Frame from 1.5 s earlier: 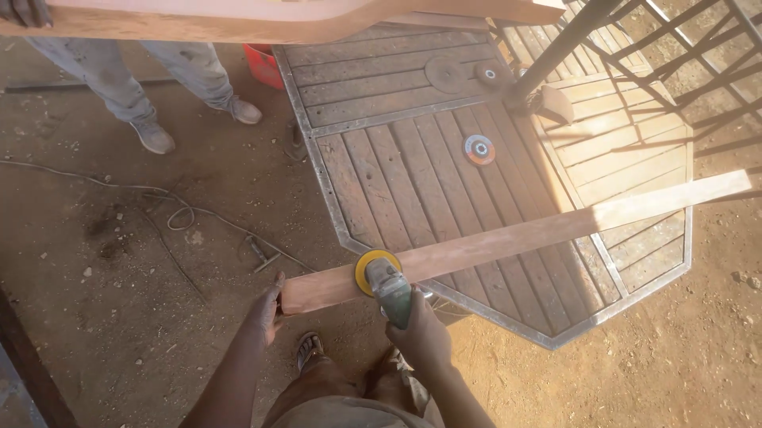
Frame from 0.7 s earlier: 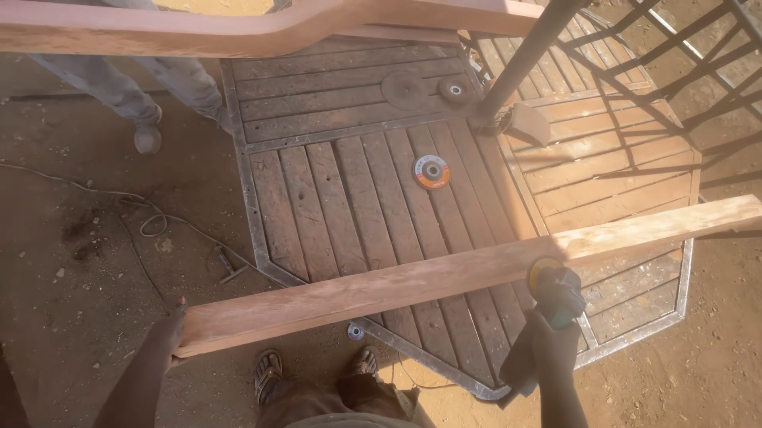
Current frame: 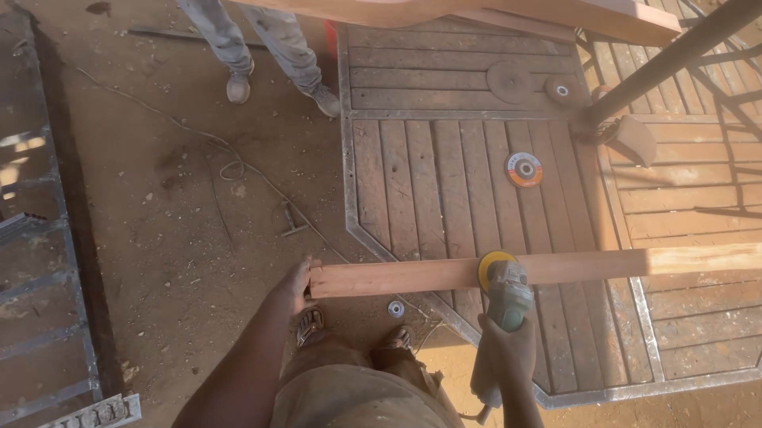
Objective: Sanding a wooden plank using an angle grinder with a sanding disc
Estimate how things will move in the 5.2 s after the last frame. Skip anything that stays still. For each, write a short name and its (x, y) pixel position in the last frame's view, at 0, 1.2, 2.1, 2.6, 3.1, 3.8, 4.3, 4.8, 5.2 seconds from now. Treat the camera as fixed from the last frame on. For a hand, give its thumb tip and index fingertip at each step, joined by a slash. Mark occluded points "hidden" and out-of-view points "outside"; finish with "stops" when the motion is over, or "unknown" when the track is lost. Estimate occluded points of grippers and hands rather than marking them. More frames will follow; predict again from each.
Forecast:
long wooden plank: (571, 267) (535, 266) (541, 268) (551, 264) (546, 266) (549, 266) (565, 263) (594, 264) (592, 266)
green angle grinder with yellow sanding disc: (507, 300) (336, 302) (401, 306) (332, 314) (389, 313) (459, 298) (418, 285) (570, 287) (449, 305)
left hand: (307, 256)/(323, 267) (285, 253)/(325, 272) (284, 253)/(325, 274) (277, 253)/(323, 273) (276, 253)/(324, 273) (279, 255)/(324, 275) (325, 254)/(320, 279) (318, 265)/(320, 280) (317, 266)/(322, 282)
right hand: (482, 320)/(502, 323) (320, 336)/(348, 324) (375, 332)/(401, 333) (314, 348)/(349, 340) (366, 344)/(391, 345) (431, 318)/(458, 321) (409, 318)/(431, 309) (546, 309)/(570, 315) (456, 338)/(472, 318)

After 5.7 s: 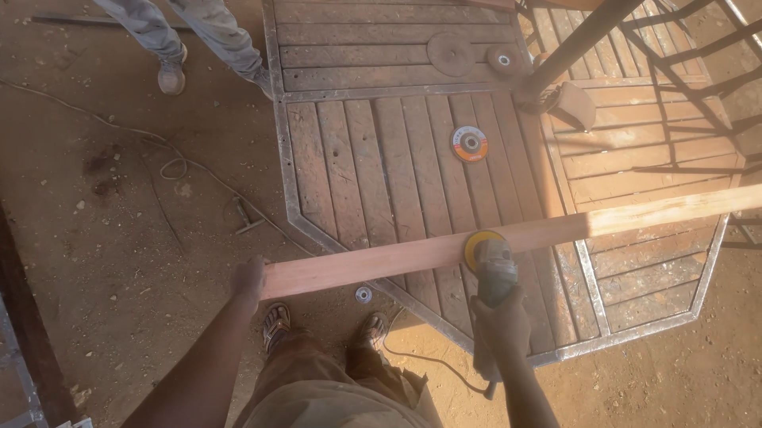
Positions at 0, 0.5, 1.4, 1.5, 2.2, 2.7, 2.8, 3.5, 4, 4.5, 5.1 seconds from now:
long wooden plank: (530, 235) (516, 237) (523, 236) (519, 236) (503, 239) (490, 239) (492, 241) (531, 234) (534, 229) (531, 233) (528, 235)
green angle grinder with yellow sanding disc: (495, 276) (381, 297) (377, 281) (431, 271) (297, 281) (274, 295) (271, 300) (573, 253) (501, 249) (632, 238) (527, 258)
left hand: (262, 265)/(274, 266) (256, 264)/(276, 265) (260, 265)/(274, 265) (260, 266)/(274, 265) (207, 257)/(263, 261) (201, 260)/(256, 266) (198, 261)/(255, 262) (315, 238)/(304, 246) (374, 223)/(367, 232) (379, 225)/(369, 234) (377, 229)/(369, 235)
right hand: (472, 299)/(499, 300) (373, 333)/(394, 325) (376, 317)/(394, 298) (421, 300)/(444, 291) (297, 318)/(317, 299) (268, 333)/(295, 307) (269, 336)/(298, 306) (557, 273)/(580, 272) (505, 280)/(519, 267) (615, 256)/(635, 257) (531, 286)/(543, 272)

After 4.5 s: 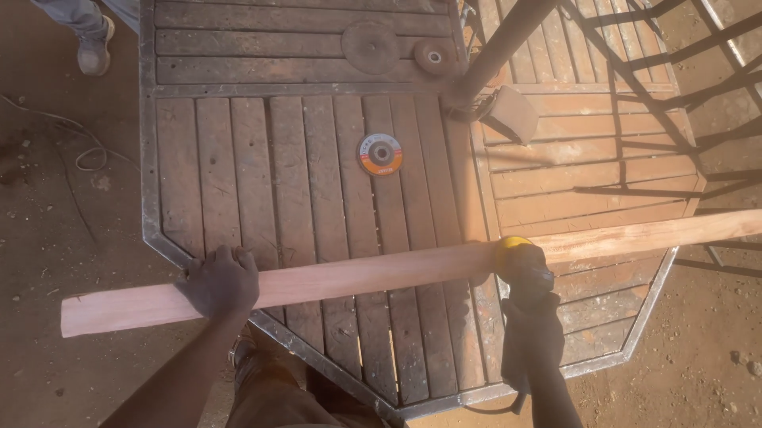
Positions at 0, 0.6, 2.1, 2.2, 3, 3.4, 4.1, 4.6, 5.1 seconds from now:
long wooden plank: (429, 265) (426, 266) (435, 271) (419, 268) (425, 269) (421, 269) (351, 276) (339, 274) (354, 271)
green angle grinder with yellow sanding disc: (530, 283) (397, 305) (384, 317) (350, 322) (471, 307) (520, 304) (428, 318) (495, 305) (481, 305)
left hand: (236, 253)/(231, 261) (235, 258)/(231, 262) (216, 275)/(217, 256) (214, 276)/(216, 255) (249, 284)/(222, 272) (283, 306)/(252, 275) (281, 301)/(291, 274) (285, 229)/(276, 251) (287, 229)/(273, 249)
right hand: (505, 305)/(533, 305) (395, 340)/(415, 322) (371, 351)/(396, 338) (353, 358)/(375, 338) (462, 342)/(476, 322) (505, 332)/(522, 322) (425, 352)/(447, 340) (475, 332)/(501, 331) (462, 332)/(482, 328)

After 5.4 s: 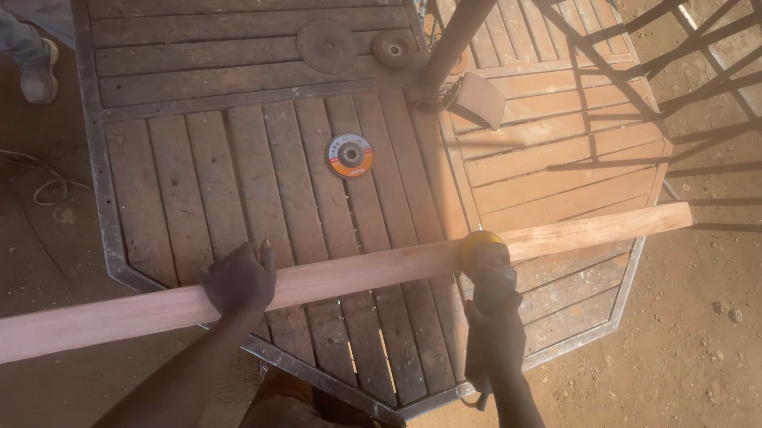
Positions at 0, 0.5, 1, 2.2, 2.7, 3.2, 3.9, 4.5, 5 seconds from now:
long wooden plank: (339, 277) (341, 278) (337, 279) (333, 278) (301, 288) (295, 288) (375, 271) stops
green angle grinder with yellow sanding disc: (493, 279) (454, 278) (427, 282) (433, 279) (411, 305) (426, 312) (663, 264) (538, 284) (586, 259)
left hand: (264, 244)/(255, 260) (264, 245)/(255, 267) (263, 247)/(253, 267) (255, 247)/(251, 263) (239, 245)/(234, 243) (259, 260)/(240, 262) (422, 231)/(406, 242) (402, 229)/(395, 236) (401, 230)/(393, 232)
right hand: (469, 310)/(499, 301) (446, 314)/(461, 294) (418, 317)/(438, 304) (431, 312)/(438, 295) (393, 338)/(420, 329) (418, 350)/(435, 330) (633, 282)/(662, 284) (544, 316)/(555, 303) (573, 288)/(593, 286)

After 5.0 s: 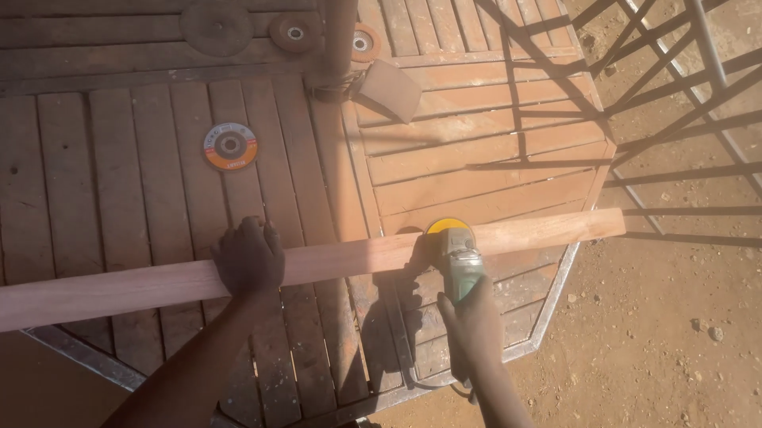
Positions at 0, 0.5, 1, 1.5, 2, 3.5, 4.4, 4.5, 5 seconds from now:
long wooden plank: (226, 277) (230, 276) (237, 278) (242, 275) (240, 277) (330, 263) (361, 280) (359, 286) (334, 342)
green angle grinder with yellow sanding disc: (461, 266) (474, 267) (383, 282) (558, 257) (413, 288) (584, 245) (669, 260) (660, 274) (608, 363)
left hand: (267, 229)/(259, 230) (269, 228)/(259, 228) (269, 231)/(257, 229) (275, 231)/(263, 233) (276, 230)/(260, 233) (455, 222)/(442, 237) (481, 248)/(457, 223) (483, 259)/(461, 228) (484, 319)/(469, 295)
right hand: (442, 300)/(468, 297) (460, 300)/(484, 295) (395, 306)/(397, 299) (536, 282)/(565, 284) (423, 321)/(442, 306) (577, 274)/(597, 269) (650, 280)/(661, 282) (644, 295)/(653, 291) (593, 392)/(615, 382)

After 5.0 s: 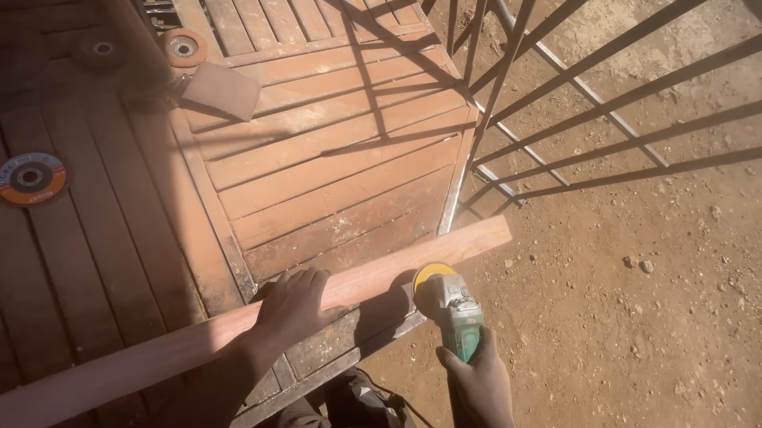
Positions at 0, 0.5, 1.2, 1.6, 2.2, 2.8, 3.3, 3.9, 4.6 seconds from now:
long wooden plank: (149, 363) (137, 368) (152, 364) (144, 367) (99, 384) (103, 382) (141, 369) (190, 348) (213, 341)
green angle grinder with yellow sanding disc: (458, 316) (371, 348) (401, 328) (479, 303) (311, 345) (454, 300) (418, 288) (539, 241) (557, 240)
left hand: (338, 301)/(323, 281) (264, 290)/(262, 297) (265, 290)/(263, 297) (265, 285)/(262, 293) (155, 307)/(156, 336) (161, 308)/(160, 334) (275, 280)/(272, 294) (285, 284)/(276, 296) (286, 286)/(280, 300)
right hand: (442, 349)/(470, 334) (369, 391)/(394, 360) (398, 365)/(419, 346) (455, 330)/(484, 326) (291, 387)/(329, 363) (426, 331)/(457, 328) (415, 324)/(436, 309) (518, 266)/(542, 265) (541, 264)/(563, 263)

